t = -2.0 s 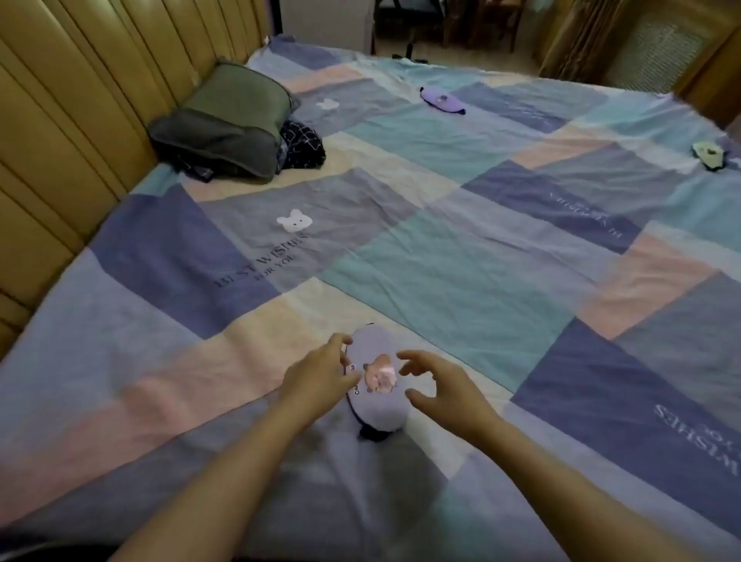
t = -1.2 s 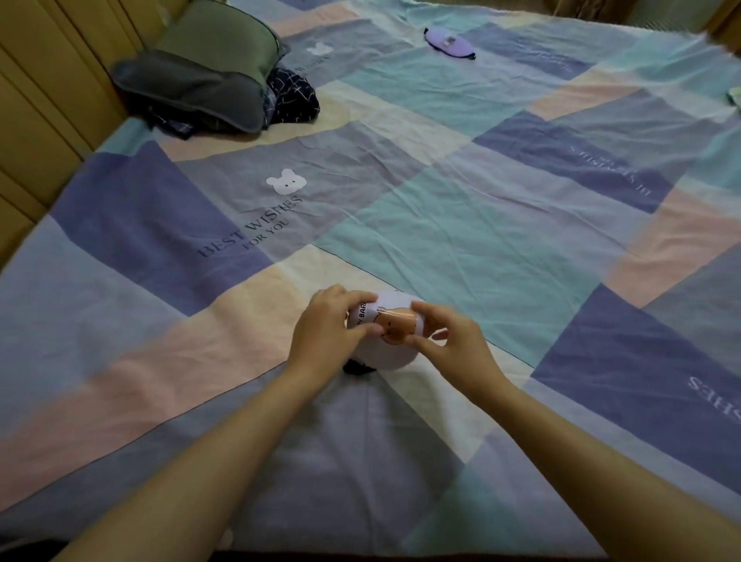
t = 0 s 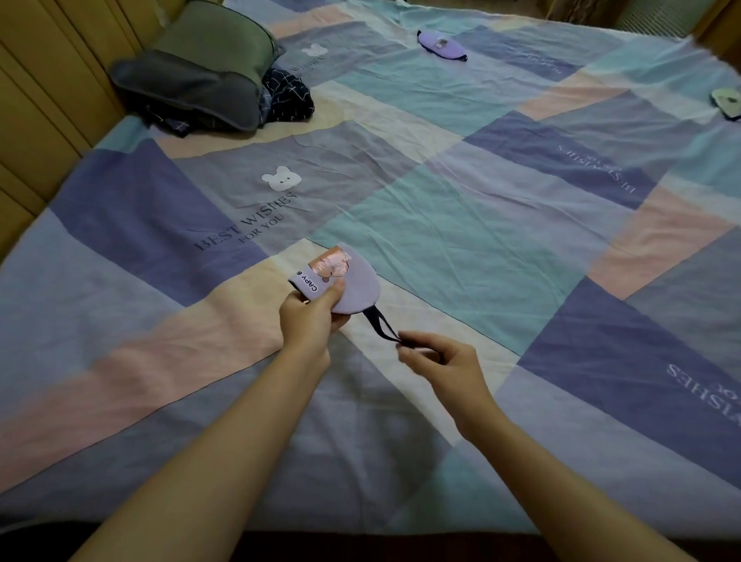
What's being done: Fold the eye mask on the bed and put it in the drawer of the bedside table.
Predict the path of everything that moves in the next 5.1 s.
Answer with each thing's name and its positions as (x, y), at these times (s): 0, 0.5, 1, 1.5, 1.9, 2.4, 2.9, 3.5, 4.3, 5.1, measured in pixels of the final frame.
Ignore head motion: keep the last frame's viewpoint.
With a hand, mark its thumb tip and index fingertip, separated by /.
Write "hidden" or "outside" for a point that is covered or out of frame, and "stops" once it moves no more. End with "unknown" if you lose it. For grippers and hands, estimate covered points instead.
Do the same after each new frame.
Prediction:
lavender capybara eye mask: (339, 278) (377, 294) (359, 284) (349, 283) (367, 301) (393, 316) (394, 324) (348, 333) (201, 363) outside
left hand: (340, 280)/(330, 279) (378, 296)/(369, 294) (357, 288)/(345, 280) (347, 288)/(335, 276) (365, 304)/(361, 287) (390, 321)/(386, 299) (389, 318)/(395, 307) (352, 353)/(340, 307) (206, 362)/(209, 333) outside
right hand: (401, 354)/(397, 333) (383, 337)/(394, 323) (397, 350)/(398, 362) (418, 363)/(409, 382) (454, 340)/(475, 296) (395, 351)/(479, 260) (378, 354)/(439, 255) (342, 373)/(379, 306) (199, 346)/(187, 349) outside

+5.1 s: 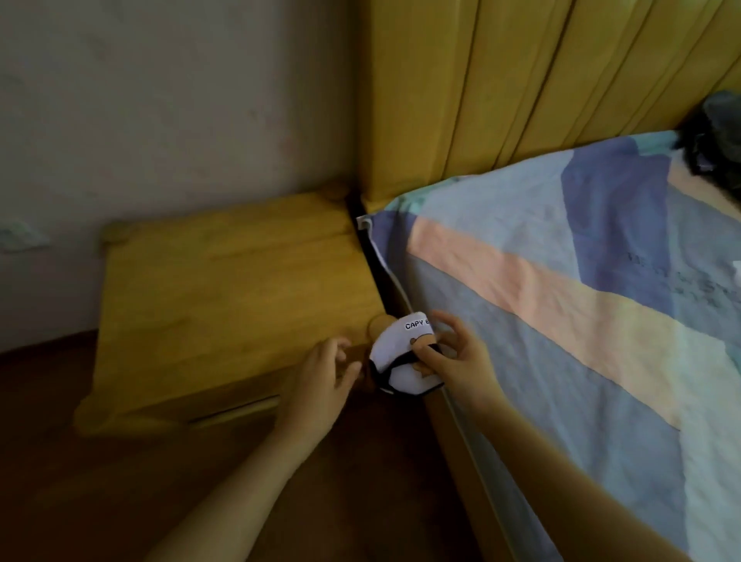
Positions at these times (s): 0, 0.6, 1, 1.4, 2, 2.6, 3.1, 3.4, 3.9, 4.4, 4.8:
lavender capybara eye mask: (404, 353) (324, 386) (331, 399) (336, 402) (316, 403) (318, 399) (324, 399) (326, 398) (325, 399) (299, 387) (293, 387)
wooden drawer: (237, 400) (237, 400) (249, 401) (256, 420) (260, 431) (266, 436) stops
left hand: (359, 359)/(350, 343) (298, 395)/(279, 376) (278, 379)/(283, 371) (250, 408)/(266, 411) (266, 403)/(263, 418) (304, 410)/(302, 400) (295, 403)/(299, 387) (309, 400)/(309, 382) (317, 411)/(314, 401) (294, 388)/(298, 385) (294, 386)/(301, 385)
right hand: (417, 342)/(427, 314) (328, 378)/(332, 343) (336, 389)/(339, 355) (341, 392)/(345, 358) (323, 391)/(332, 359) (329, 395)/(324, 390) (338, 411)/(336, 401) (340, 415)/(338, 403) (329, 418)/(333, 408) (300, 405)/(297, 407) (303, 389)/(302, 394)

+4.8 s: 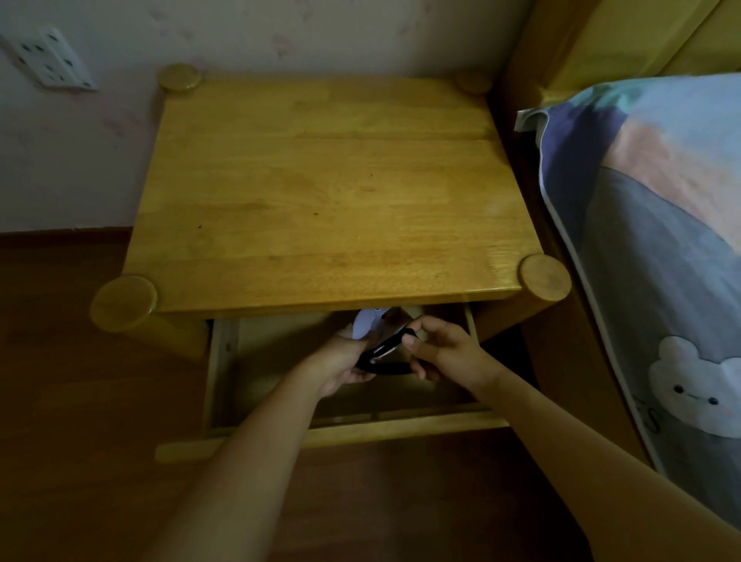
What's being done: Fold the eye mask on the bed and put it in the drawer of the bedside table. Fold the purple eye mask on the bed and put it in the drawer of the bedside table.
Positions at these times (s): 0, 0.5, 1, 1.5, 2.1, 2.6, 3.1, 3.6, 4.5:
lavender capybara eye mask: (381, 333) (394, 350) (399, 358) (408, 361) (444, 385) (444, 385) hidden hidden hidden
left hand: (381, 332)/(387, 333) (384, 358)/(394, 355) (405, 367)/(374, 338) (389, 366)/(383, 338) (584, 310)/(559, 168) unknown
right hand: (402, 337)/(400, 343) (416, 337)/(415, 342) (414, 351)/(427, 335) (427, 357)/(417, 339) (611, 332)/(630, 145) unknown

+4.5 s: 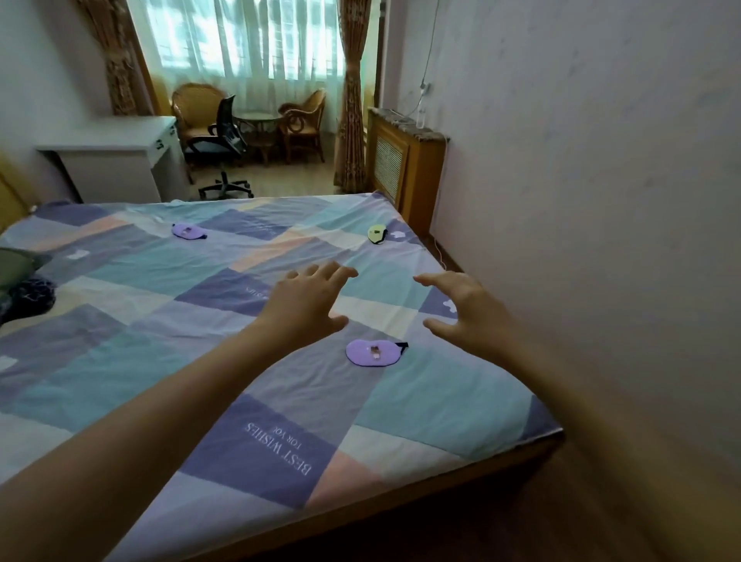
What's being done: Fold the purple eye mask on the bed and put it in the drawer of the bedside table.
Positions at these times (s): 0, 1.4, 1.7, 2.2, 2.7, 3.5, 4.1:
purple eye mask: (374, 352) (376, 364) (374, 330) (370, 324) (358, 312) (339, 314) (354, 318)
left hand: (351, 315)/(356, 265) (379, 351)/(373, 342) (375, 321)/(370, 308) (376, 315)/(368, 310) (364, 309)/(360, 310) (346, 313)/(339, 312) (360, 318)/(352, 314)
right hand: (425, 319)/(416, 274) (389, 352)/(378, 327) (377, 329)/(379, 303) (374, 317)/(372, 303) (366, 326)/(369, 320) (378, 314)/(381, 331) (374, 317)/(374, 305)

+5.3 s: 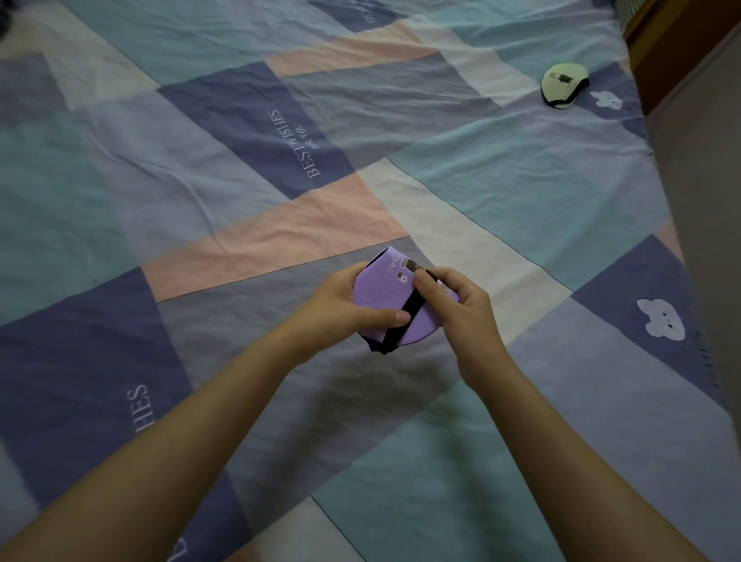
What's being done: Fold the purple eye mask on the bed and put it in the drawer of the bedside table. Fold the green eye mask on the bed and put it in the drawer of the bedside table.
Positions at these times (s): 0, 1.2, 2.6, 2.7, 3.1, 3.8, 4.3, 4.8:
purple eye mask: (397, 299) outside outside outside outside outside outside outside
left hand: (408, 318)/(405, 279) outside outside outside outside outside outside unknown
right hand: (413, 277)/(413, 273) outside outside outside outside outside outside unknown

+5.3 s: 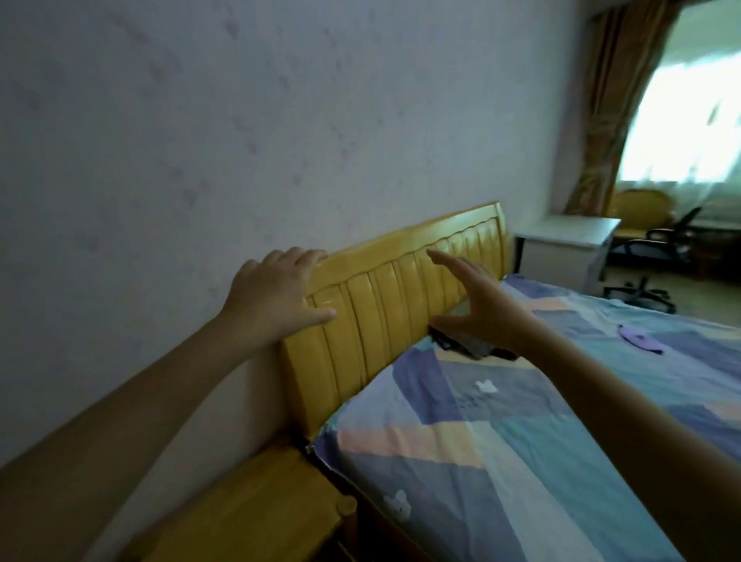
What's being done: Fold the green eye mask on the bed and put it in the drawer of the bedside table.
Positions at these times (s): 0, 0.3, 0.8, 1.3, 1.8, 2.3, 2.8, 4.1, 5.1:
left hand: (340, 307)/(326, 246) (507, 334)/(499, 243) unknown
right hand: (430, 321)/(429, 248) (689, 390)/(715, 275) unknown

